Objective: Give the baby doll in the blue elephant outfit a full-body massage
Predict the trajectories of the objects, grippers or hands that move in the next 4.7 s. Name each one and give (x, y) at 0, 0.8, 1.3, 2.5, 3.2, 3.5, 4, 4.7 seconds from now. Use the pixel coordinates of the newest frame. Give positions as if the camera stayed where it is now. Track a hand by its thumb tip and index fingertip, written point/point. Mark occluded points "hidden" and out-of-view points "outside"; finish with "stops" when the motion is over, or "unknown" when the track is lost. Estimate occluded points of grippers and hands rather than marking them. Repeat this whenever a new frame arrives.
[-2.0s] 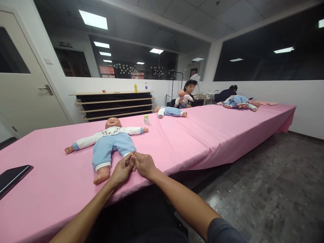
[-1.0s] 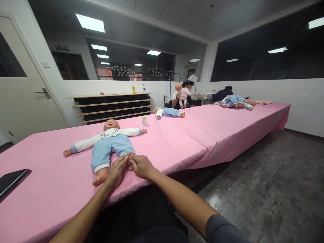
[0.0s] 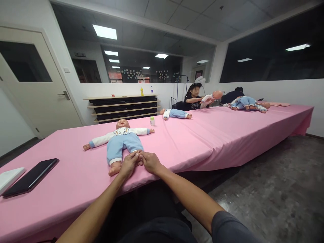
right hand: (141, 155)/(139, 156) (141, 157)/(142, 158) (140, 156)/(141, 158) (141, 152)/(142, 159) (140, 153)/(142, 158) (143, 153)/(145, 155) (108, 168)/(108, 166) (111, 165)/(110, 158)

